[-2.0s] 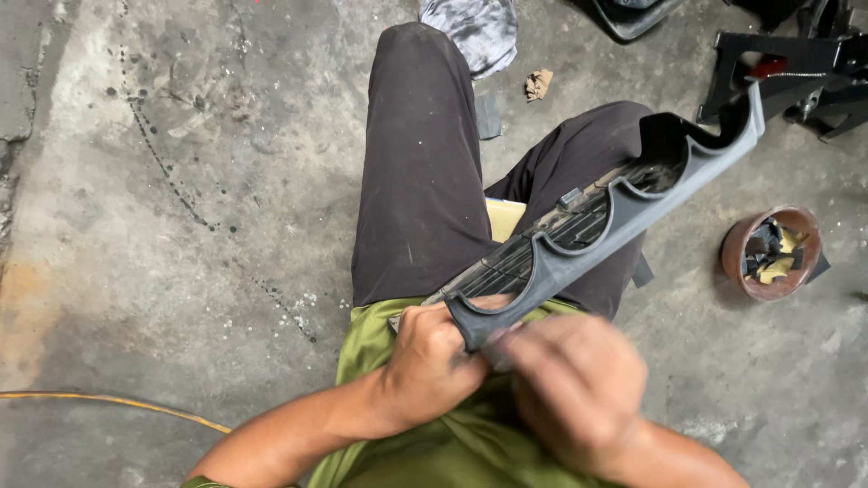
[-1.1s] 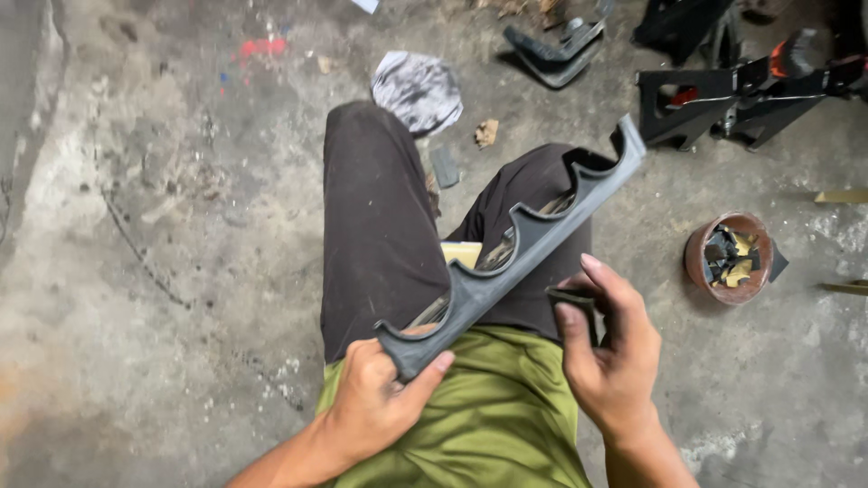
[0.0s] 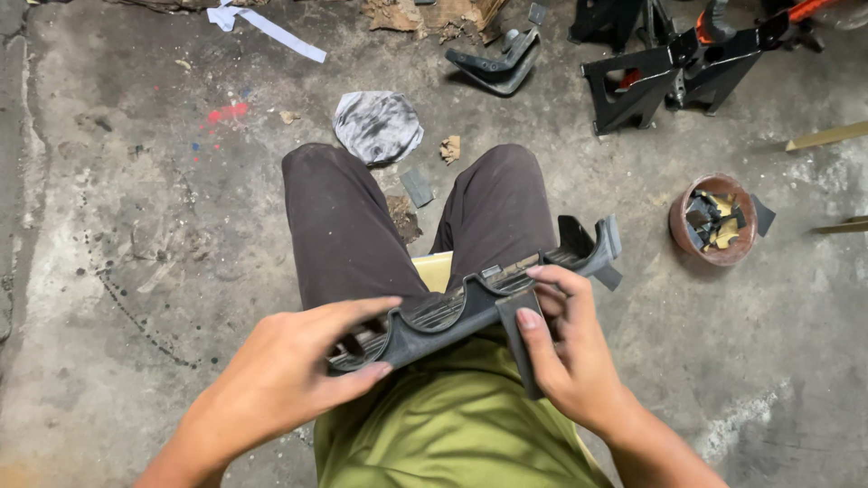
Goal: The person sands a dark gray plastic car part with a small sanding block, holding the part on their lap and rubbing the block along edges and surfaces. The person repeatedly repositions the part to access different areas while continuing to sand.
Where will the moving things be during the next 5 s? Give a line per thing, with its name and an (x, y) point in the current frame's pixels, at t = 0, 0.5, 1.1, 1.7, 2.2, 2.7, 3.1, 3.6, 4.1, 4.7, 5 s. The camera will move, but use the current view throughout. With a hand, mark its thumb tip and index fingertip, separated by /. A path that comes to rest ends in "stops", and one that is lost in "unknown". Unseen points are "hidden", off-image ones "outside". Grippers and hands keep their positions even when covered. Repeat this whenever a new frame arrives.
dark gray scalloped plastic car part: (468, 309) (534, 297) (626, 161) (548, 265) (577, 305) (570, 312) (563, 307) (540, 308) (585, 340) (584, 320) (573, 317)
small dark sanding block: (523, 342) (602, 377) (687, 229) (572, 311) (581, 348) (593, 345) (568, 348) (565, 368) (578, 382) (595, 393) (585, 390)
left hand: (395, 372)/(406, 290) (515, 335)/(480, 327) (619, 237)/(574, 231) (581, 347)/(563, 332) (582, 412)/(569, 404) (577, 414)/(555, 395) (573, 416)/(560, 406) (562, 417)/(547, 390) (551, 441)/(538, 420) stops
right hand: (526, 316)/(538, 270) (594, 351)/(590, 311) (670, 232)/(682, 198) (597, 336)/(578, 296) (603, 360)/(573, 330) (613, 365)/(567, 329) (607, 375)/(560, 332) (593, 383)/(565, 347) (625, 404)/(580, 369) (622, 415)/(571, 375) (619, 413)/(560, 368)

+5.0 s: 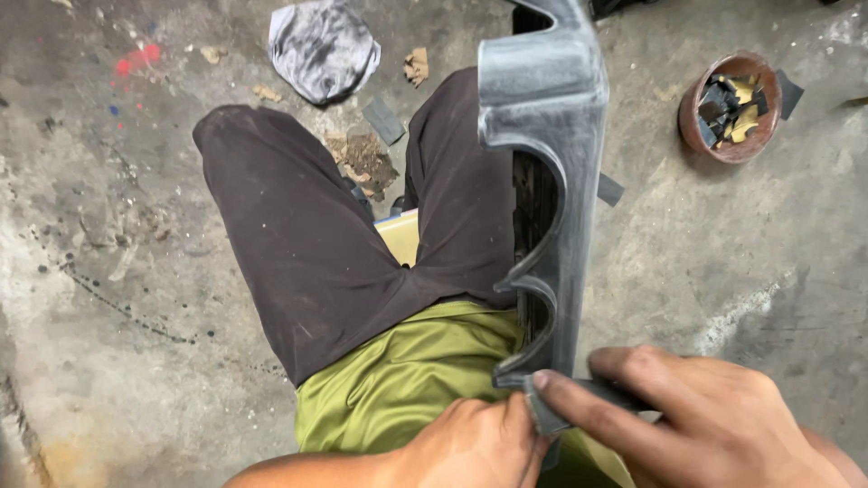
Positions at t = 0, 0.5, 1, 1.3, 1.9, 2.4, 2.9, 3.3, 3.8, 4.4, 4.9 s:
dark gray scalloped plastic car part: (559, 285) (545, 292) (563, 312) (570, 314) (517, 283) (510, 246) (505, 236) (489, 232) (494, 244) (512, 254) (515, 249)
small dark sanding block: (570, 401) (543, 403) (558, 417) (573, 418) (553, 399) (512, 311) (527, 314) (538, 303) (543, 328) (527, 322) (555, 329)
left hand: (536, 439)/(524, 412) (532, 451)/(524, 433) (533, 460)/(526, 450) (535, 464)/(518, 462) (520, 432)/(510, 387) (532, 374)/(499, 354) (528, 363)/(501, 331) (532, 345)/(493, 315) (538, 370)/(504, 327) (531, 395)/(506, 361) (531, 394)/(504, 364)
right hand: (613, 421)/(537, 380) (594, 447)/(535, 391) (603, 464)/(536, 399) (603, 467)/(527, 400) (592, 415)/(532, 373) (547, 361)/(527, 294) (545, 347)/(528, 290) (553, 338)/(547, 280) (546, 341)/(533, 279) (579, 344)/(542, 318) (584, 349)/(514, 314)

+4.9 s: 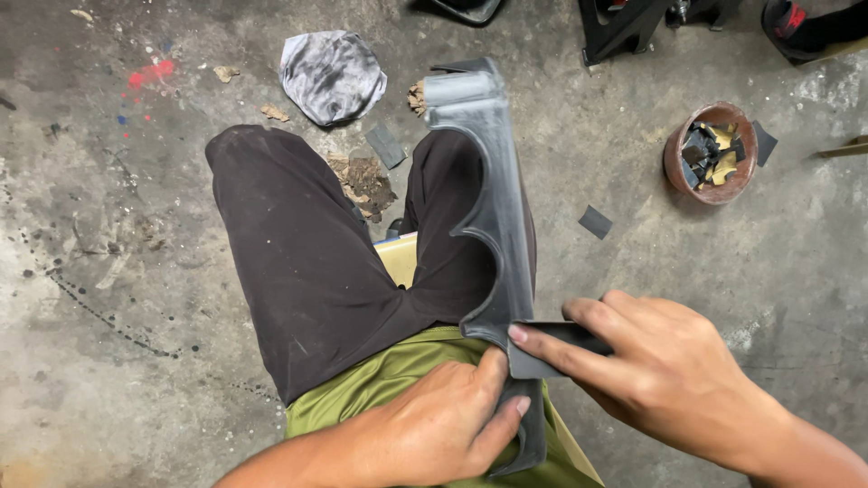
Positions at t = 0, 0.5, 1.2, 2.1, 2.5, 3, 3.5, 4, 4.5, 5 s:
dark gray scalloped plastic car part: (513, 271) (511, 267) (525, 239) (575, 320) (550, 313) (547, 303) stops
small dark sanding block: (549, 347) (533, 330) (589, 289) (650, 346) (576, 347) (566, 349) (580, 324) (575, 350) (562, 357) (586, 354)
left hand: (524, 410)/(499, 381) (527, 394)/(504, 368) (528, 363)/(498, 332) (503, 345)/(519, 328) (480, 357)/(491, 336) (473, 352)/(483, 331) (476, 352)/(481, 336) (480, 365)/(483, 347) (476, 361)/(484, 342) (498, 356)/(491, 344)
right hand: (576, 367)/(512, 331) (566, 344)/(499, 310) (602, 312)/(555, 282) (629, 378)/(621, 331) (587, 376)/(554, 332) (590, 363)/(552, 321) (588, 362)/(554, 314) (574, 382)/(545, 331) (577, 360)/(551, 315) (585, 379)/(566, 333)

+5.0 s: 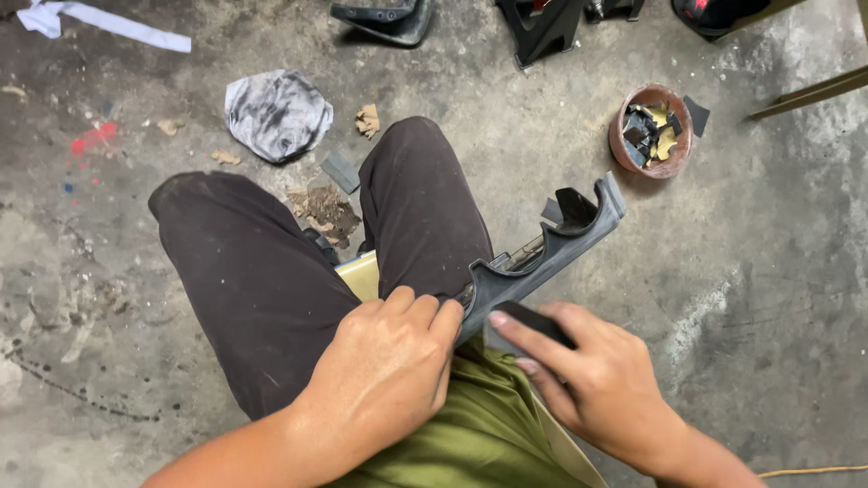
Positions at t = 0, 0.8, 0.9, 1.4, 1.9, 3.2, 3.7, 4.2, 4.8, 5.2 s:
small dark sanding block: (526, 329) (520, 312) (534, 328) (590, 328) (557, 324) (505, 307) (520, 314) (513, 311) (507, 278) (503, 278)
left hand: (445, 346)/(436, 336) (466, 362)/(441, 354) (467, 363)/(439, 353) (469, 360)/(437, 352) (467, 366)/(437, 356) (464, 363)/(444, 356) (453, 362)/(447, 361) (459, 358)/(450, 361) (461, 351)/(444, 355) (453, 345)/(445, 343)
right hand: (531, 354)/(503, 313) (522, 350)/(500, 302) (523, 350)/(502, 303) (576, 339)/(589, 311) (556, 328)/(561, 302) (538, 331)/(518, 296) (542, 337)/(521, 298) (521, 322)/(516, 296) (517, 293)/(522, 271) (504, 286)/(527, 297)

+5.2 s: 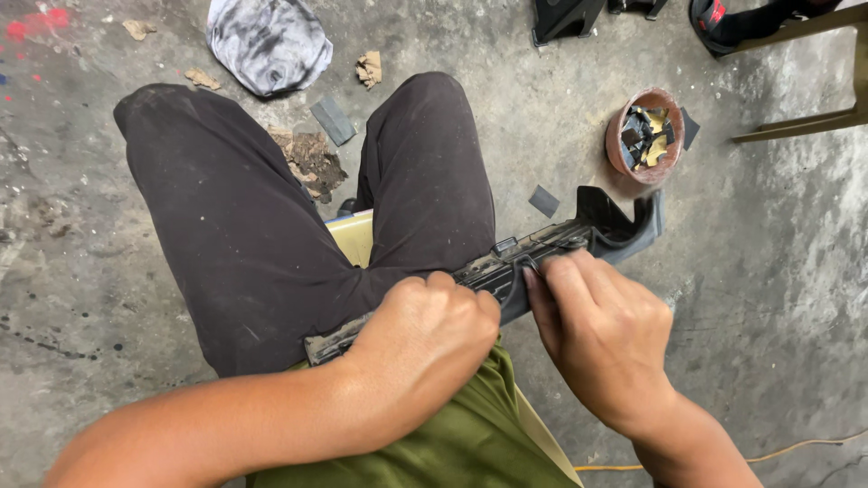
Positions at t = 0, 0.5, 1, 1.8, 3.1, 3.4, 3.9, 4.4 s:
dark gray scalloped plastic car part: (496, 278) (497, 280) (520, 240) (499, 186) (492, 225) stops
small dark sanding block: (532, 264) (541, 274) (580, 234) (544, 190) (541, 220) (542, 216) (531, 209) (537, 226)
left hand: (462, 326)/(454, 323) (461, 327)/(455, 324) (466, 293)/(453, 289) (437, 272)/(446, 261) (433, 301)/(434, 294) (431, 293)/(432, 288) (439, 297)/(439, 296) (440, 289)/(428, 288)
right hand: (531, 273)/(555, 288) (533, 271)/(557, 285) (559, 223)/(585, 230) (525, 180)/(539, 180) (510, 207)/(528, 195) (509, 201)/(529, 197) (511, 202)/(520, 189) (543, 213)/(563, 219)

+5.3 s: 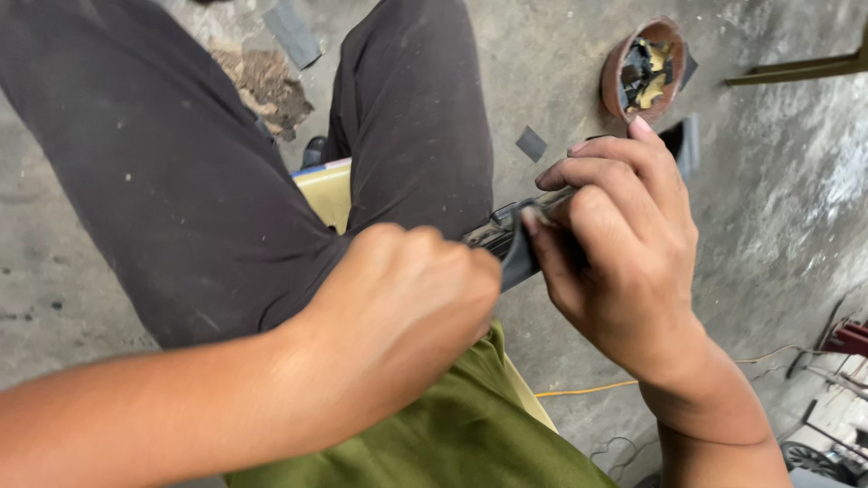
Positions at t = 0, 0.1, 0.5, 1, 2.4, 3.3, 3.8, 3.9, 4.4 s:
dark gray scalloped plastic car part: (510, 247) (513, 255) (524, 271) (529, 269) (514, 271) stops
small dark sanding block: (553, 220) (624, 271) (647, 359) (562, 338) (552, 310) (580, 316) (585, 318) (593, 319) (597, 320)
left hand: (450, 320)/(442, 308) (452, 315)/(441, 309) (453, 347)/(439, 348) (487, 354)/(452, 350) (482, 345)/(450, 338) (486, 350)/(448, 343) (484, 351)/(447, 339) (483, 352)/(447, 342) (478, 348)/(439, 337)
right hand: (534, 210)/(571, 218) (580, 230)/(615, 238) (606, 350)/(707, 323) (566, 353)/(560, 327) (540, 362)/(537, 281) (584, 336)/(555, 289) (605, 335)/(560, 291) (612, 333)/(564, 288) (596, 322)/(560, 290)

